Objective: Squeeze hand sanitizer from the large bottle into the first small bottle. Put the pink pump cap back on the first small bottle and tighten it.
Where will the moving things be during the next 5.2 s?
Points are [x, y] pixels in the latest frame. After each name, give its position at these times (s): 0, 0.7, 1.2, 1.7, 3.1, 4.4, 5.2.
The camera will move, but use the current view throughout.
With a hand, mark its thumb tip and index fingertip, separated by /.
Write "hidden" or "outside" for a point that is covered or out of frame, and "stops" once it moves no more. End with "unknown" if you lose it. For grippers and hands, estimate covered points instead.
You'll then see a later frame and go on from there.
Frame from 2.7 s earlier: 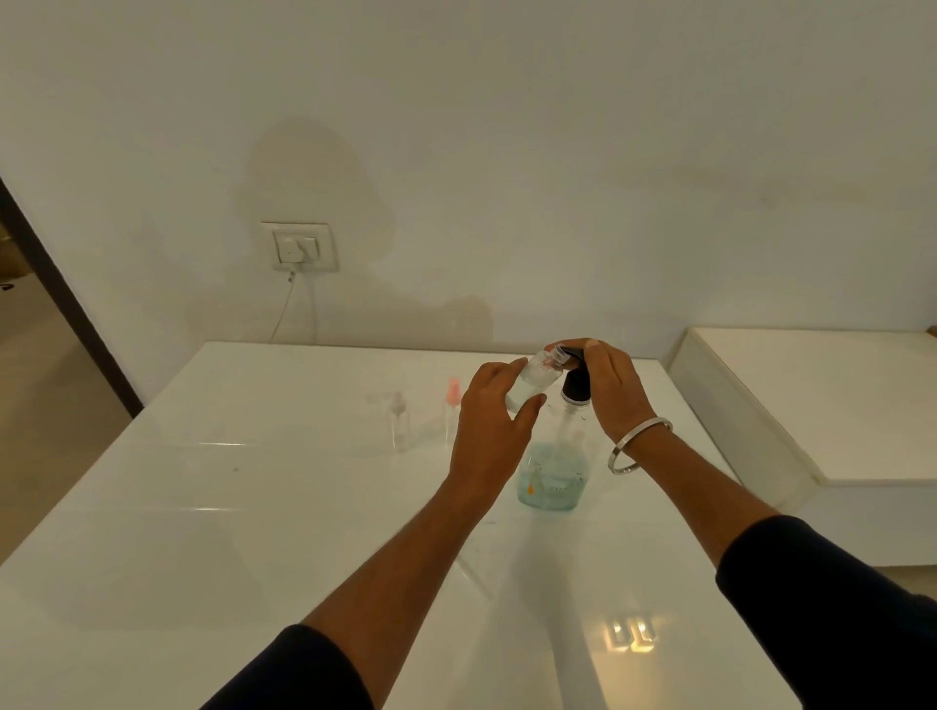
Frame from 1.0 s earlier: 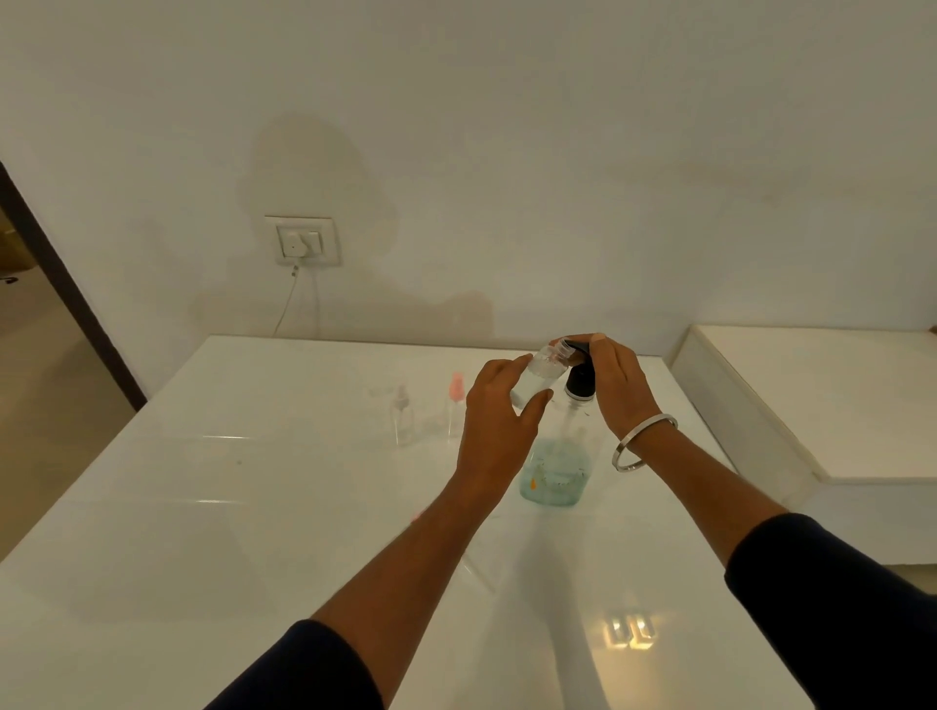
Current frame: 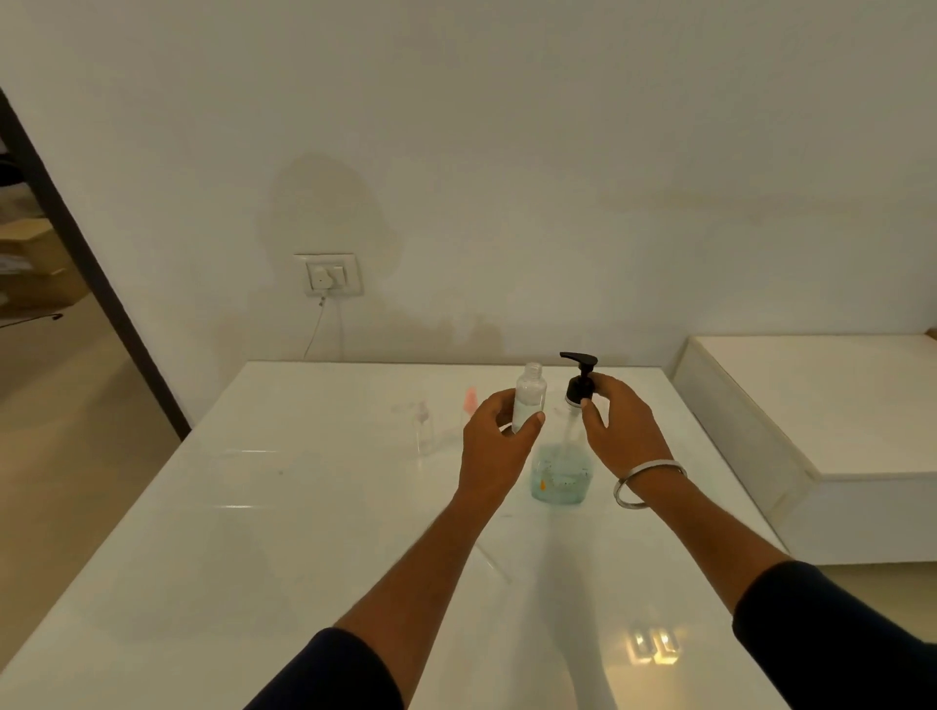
small clear plastic bottle: [529, 400] [458, 486] [423, 531] [427, 532] [428, 528] [422, 534] [422, 537]
pink pump cap: hidden hidden [447, 529] [451, 527] [431, 463] [428, 496] [425, 498]
left hand: [539, 412]/[518, 388] [471, 503]/[449, 475] [440, 535]/[421, 516] stops
right hand: [585, 398]/[586, 377] [544, 510]/[530, 484] [473, 541]/[480, 519] [447, 537]/[463, 512] [430, 471]/[436, 458] [413, 522]/[429, 486] [410, 511]/[434, 496]

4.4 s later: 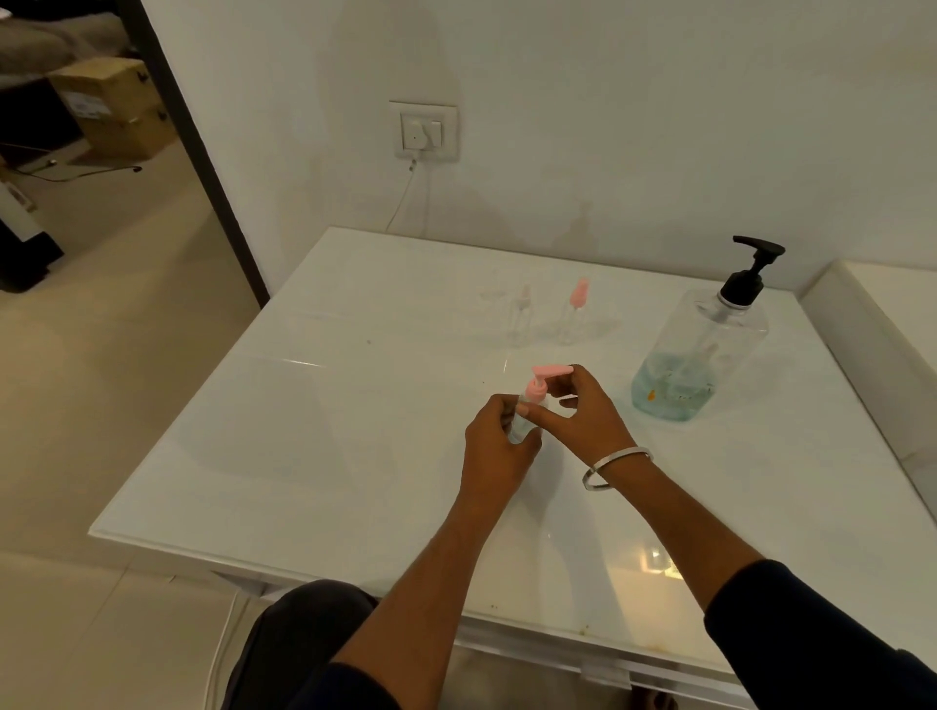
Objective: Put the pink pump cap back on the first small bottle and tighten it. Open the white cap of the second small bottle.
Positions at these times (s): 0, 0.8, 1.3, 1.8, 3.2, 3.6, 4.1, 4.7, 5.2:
small clear plastic bottle: [523, 420] [521, 423] [522, 422] [523, 422] [502, 384] [479, 331] [466, 319] [474, 321] [474, 321]
pink pump cap: [540, 382] [534, 383] [536, 380] [541, 381] [511, 349] [483, 300] [471, 285] stops
left hand: [541, 421]/[528, 408] [540, 424]/[523, 403] [542, 425]/[527, 408] [542, 423]/[527, 409] [510, 395]/[495, 373] [484, 369]/[462, 341] [485, 371]/[458, 335] [495, 364]/[471, 338] [493, 368]/[471, 341]
right hand: [519, 405]/[537, 372] [515, 394]/[541, 384] [517, 397]/[541, 381] [519, 400]/[536, 372] [489, 382]/[506, 362] [467, 336]/[481, 318] [456, 327]/[478, 310] [508, 333]/[539, 322] [507, 335]/[527, 325]

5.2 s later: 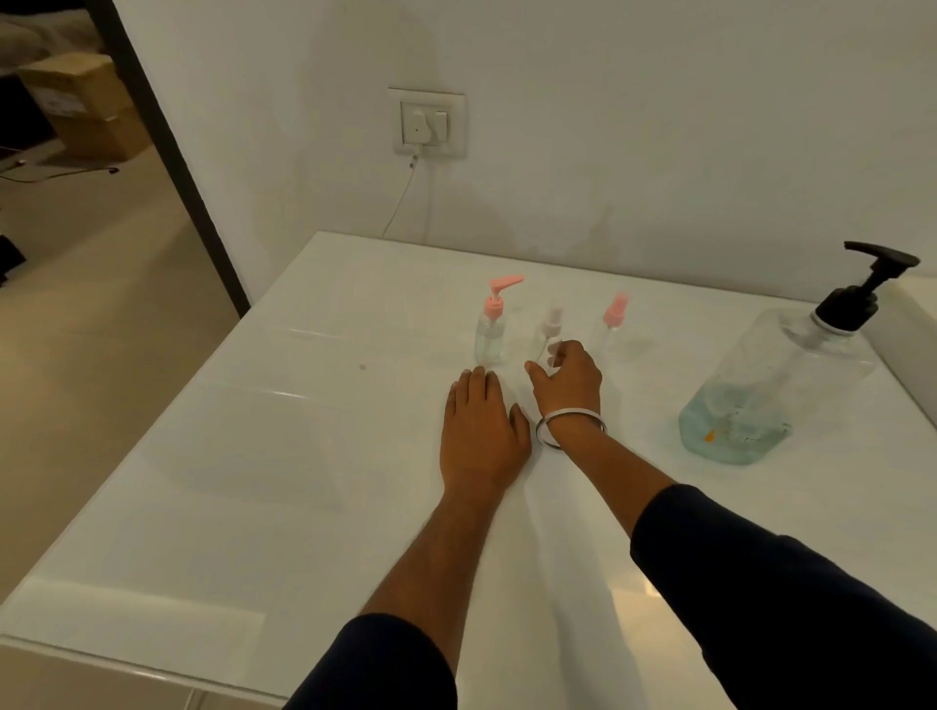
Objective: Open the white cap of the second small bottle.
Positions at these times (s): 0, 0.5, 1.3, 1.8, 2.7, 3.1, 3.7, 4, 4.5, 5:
small clear plastic bottle: [545, 350] [573, 436] [589, 499] stops
white spray cap: [552, 322] [585, 404] [613, 454] [614, 447] [607, 450] [614, 447] [609, 446] [609, 446] [614, 445] [621, 422]
left hand: [515, 401]/[486, 366] [526, 471]/[508, 427] [604, 505]/[579, 462] [594, 489]/[576, 454] [597, 492]/[577, 458] [598, 494]/[577, 459] [599, 492]/[576, 458] [602, 494]/[578, 458] stops
right hand: [530, 359]/[552, 347] [553, 445]/[576, 432] [589, 461]/[609, 440] [594, 456]/[593, 441] [597, 456]/[581, 439] [592, 461]/[586, 433] [598, 457]/[587, 440] [592, 454]/[593, 428] [591, 463]/[586, 428] [607, 422]/[600, 411]

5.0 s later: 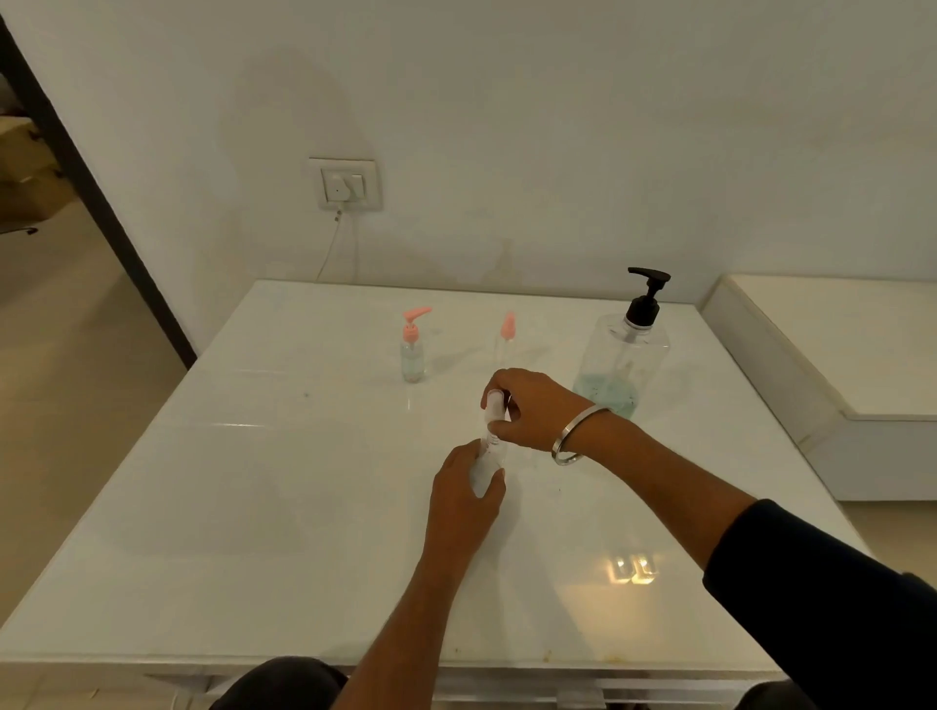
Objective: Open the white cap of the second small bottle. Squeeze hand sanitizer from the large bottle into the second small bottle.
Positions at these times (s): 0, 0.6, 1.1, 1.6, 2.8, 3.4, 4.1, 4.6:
small clear plastic bottle: [486, 467] [487, 461] [487, 462] [487, 461] [585, 305] [588, 305] [602, 303] [600, 311]
white spray cap: [495, 407] [507, 386] [556, 345] [560, 464] [555, 481] stops
left hand: [502, 468]/[481, 442] [498, 467]/[481, 449] [499, 465]/[485, 444] [501, 474]/[491, 444] [590, 326]/[583, 296] [594, 321]/[585, 291] [611, 315]/[595, 285] [609, 321]/[598, 293]
right hand: [489, 409]/[486, 402] [495, 399]/[503, 383] [537, 354]/[547, 353] [537, 461]/[547, 448] [693, 241]/[680, 246] [659, 252]/[620, 274] [659, 255]/[622, 268] [657, 264]/[620, 274]

